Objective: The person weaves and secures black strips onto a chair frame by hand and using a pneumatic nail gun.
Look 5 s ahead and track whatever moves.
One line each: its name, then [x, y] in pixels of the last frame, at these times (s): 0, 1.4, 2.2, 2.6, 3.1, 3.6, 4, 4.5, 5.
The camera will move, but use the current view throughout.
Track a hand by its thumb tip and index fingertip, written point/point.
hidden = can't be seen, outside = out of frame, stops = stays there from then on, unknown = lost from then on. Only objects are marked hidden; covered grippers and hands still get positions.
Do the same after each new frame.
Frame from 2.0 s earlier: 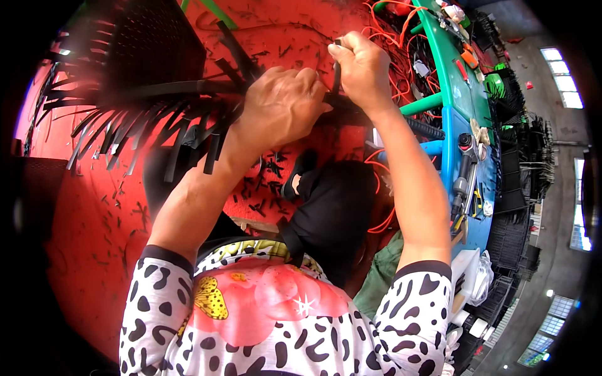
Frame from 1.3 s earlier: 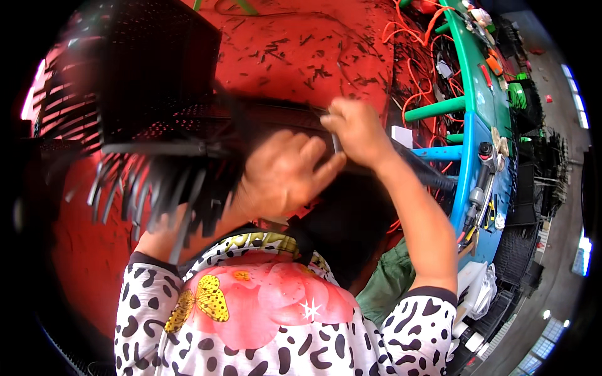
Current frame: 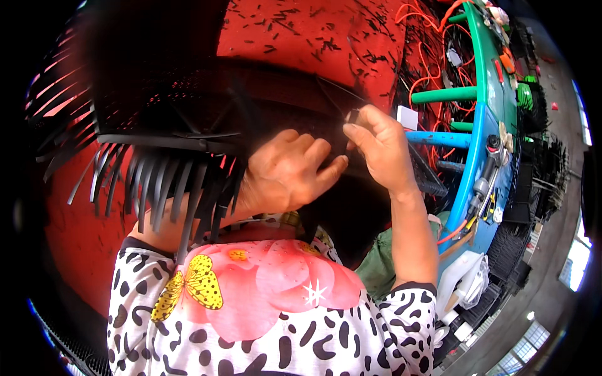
black woven chair frame: [221, 127] [231, 96] [238, 45] [233, 50] [237, 56] [243, 51] [244, 42] [246, 41] [247, 38]
left hand: [320, 175]/[341, 156] [305, 132]/[331, 121] [328, 67]/[359, 60] [329, 73]/[359, 67] [330, 83]/[357, 75] [336, 70]/[357, 63] [336, 66]/[355, 54] [347, 71]/[350, 53] [352, 69]/[352, 50]
right hand: [346, 119]/[354, 128] [341, 98]/[326, 86] [356, 57]/[337, 47] [349, 69]/[335, 63] [358, 69]/[343, 64] [348, 88]/[350, 77] [360, 86]/[362, 82] [369, 67]/[374, 65] [368, 61]/[366, 51]

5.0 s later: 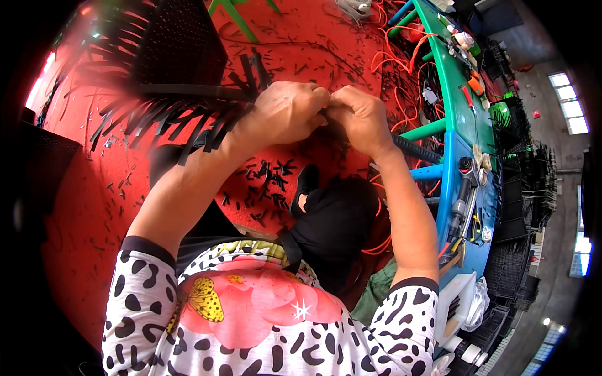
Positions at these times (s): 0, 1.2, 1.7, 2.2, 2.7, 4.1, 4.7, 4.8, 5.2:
left hand: [320, 118]/[318, 102] [324, 125]/[325, 112] [322, 127]/[326, 111] [325, 127]/[324, 116] [327, 118]/[325, 111] [331, 119]/[321, 113] [326, 119]/[325, 104] [326, 119]/[325, 105] [327, 126]/[328, 115]
right hand: [332, 109]/[329, 101] [327, 111]/[323, 107] [329, 110]/[324, 109] [332, 111]/[328, 108] [344, 128]/[347, 106] [330, 119]/[332, 108] [335, 104]/[333, 103] [334, 106]/[332, 105] [330, 112]/[329, 113]

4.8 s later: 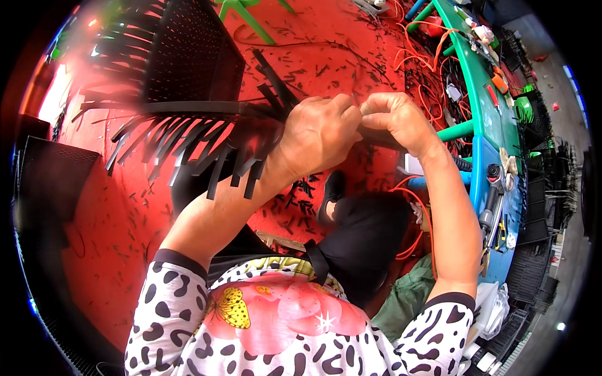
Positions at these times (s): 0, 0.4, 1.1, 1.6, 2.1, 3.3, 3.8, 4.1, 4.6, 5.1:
black woven chair frame: [259, 113] [251, 119] [253, 112] [282, 114] [283, 109] [270, 120] [269, 112] [266, 111] [270, 114] [271, 122]
grey pneumatic nail gun: [493, 200] [493, 200] [493, 200] [493, 200] [493, 200] [517, 196] [427, 197] [420, 187] stops
left hand: [353, 133]/[351, 119] [354, 142]/[356, 131] [357, 133]/[353, 127] [356, 129]/[353, 120] [335, 126]/[341, 115] [353, 128]/[362, 117] [361, 123]/[359, 117] [362, 124]/[359, 116] [362, 125]/[361, 118] [360, 128]/[363, 124]
right hand: [361, 119]/[359, 118] [357, 126]/[356, 126] [393, 136]/[407, 115] [416, 146]/[429, 131] [478, 179]/[496, 180] [491, 214]/[496, 212] [403, 240]/[404, 238] [401, 235]/[401, 228] [403, 234]/[398, 229] [397, 233]/[396, 234]

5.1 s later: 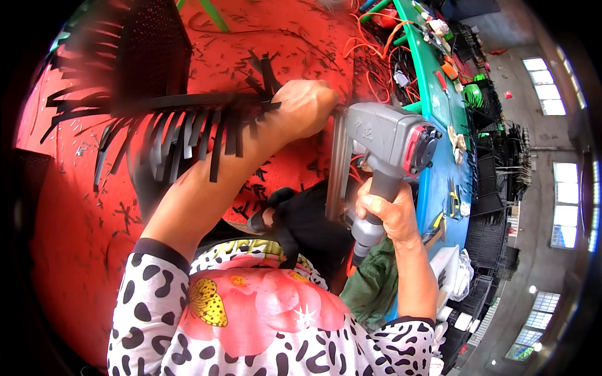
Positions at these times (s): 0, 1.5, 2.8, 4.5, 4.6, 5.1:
black woven chair frame: [235, 100] [266, 76] [243, 56] [235, 76] [237, 80] [222, 137]
grey pneumatic nail gun: [381, 158] [439, 163] [443, 168] stops
yellow-handled cutters: [436, 223] [436, 223] [468, 217] [450, 201] [449, 205] [443, 229]
left hand: [321, 104]/[324, 101] [276, 78]/[292, 62] [295, 69]/[305, 50] [299, 89]/[322, 65] [302, 91]/[324, 65] [303, 183]/[306, 114]
right hand: [367, 195]/[365, 197] [429, 164]/[443, 162] [460, 211]/[463, 211] [438, 191]/[446, 193] [440, 198]/[448, 201] [402, 175]/[412, 165]

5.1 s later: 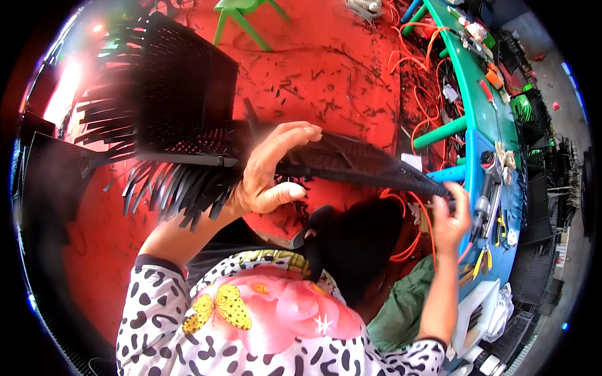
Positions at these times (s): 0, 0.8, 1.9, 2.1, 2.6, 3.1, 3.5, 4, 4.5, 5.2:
black woven chair frame: [240, 150] [234, 168] [232, 139] [238, 132] [242, 127] [240, 122] [243, 109] [244, 95] [246, 90] [237, 94]
left hand: [301, 196]/[311, 127] [309, 190]/[317, 169] [323, 150]/[319, 138] [324, 151]/[321, 137] [322, 142]/[324, 131] [321, 139]/[330, 125] [321, 122]/[330, 108] [314, 109]/[332, 97] [315, 102]/[332, 91] [322, 104]/[333, 93]
right hand: [438, 195]/[449, 184] [326, 203]/[333, 200] [340, 113]/[347, 140] [328, 87]/[345, 105] [320, 98]/[336, 105] [316, 93]/[328, 93] [337, 109]/[324, 98] [333, 88]/[319, 85] [336, 85]/[324, 79] [328, 113]/[312, 119]

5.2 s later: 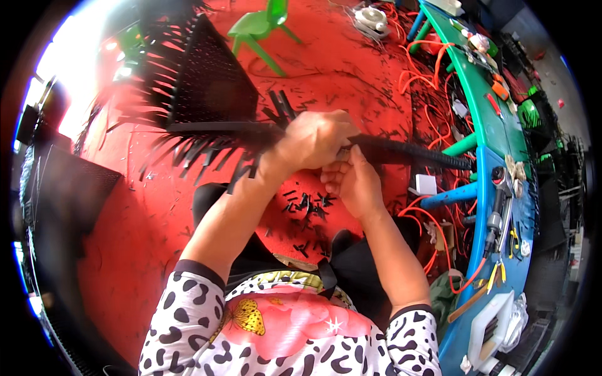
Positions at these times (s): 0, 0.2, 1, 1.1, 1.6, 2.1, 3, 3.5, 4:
black woven chair frame: [263, 130] [265, 140] [266, 149] [265, 149] [266, 153] [259, 158] [263, 179] [265, 159] [266, 153]
left hand: [342, 140]/[352, 129] [344, 149]/[355, 137] [339, 158]/[349, 146] [337, 158]/[347, 146] [338, 161]/[341, 151] [338, 174]/[329, 163] [331, 203]/[330, 190] [346, 175]/[333, 166] [345, 165]/[333, 153]
right hand: [348, 148]/[333, 154] [350, 155]/[335, 151] [339, 174]/[333, 177] [337, 171]/[331, 176] [350, 169]/[352, 186] [355, 172]/[356, 191] [343, 204]/[348, 223] [366, 164]/[372, 152] [343, 144]/[349, 140]

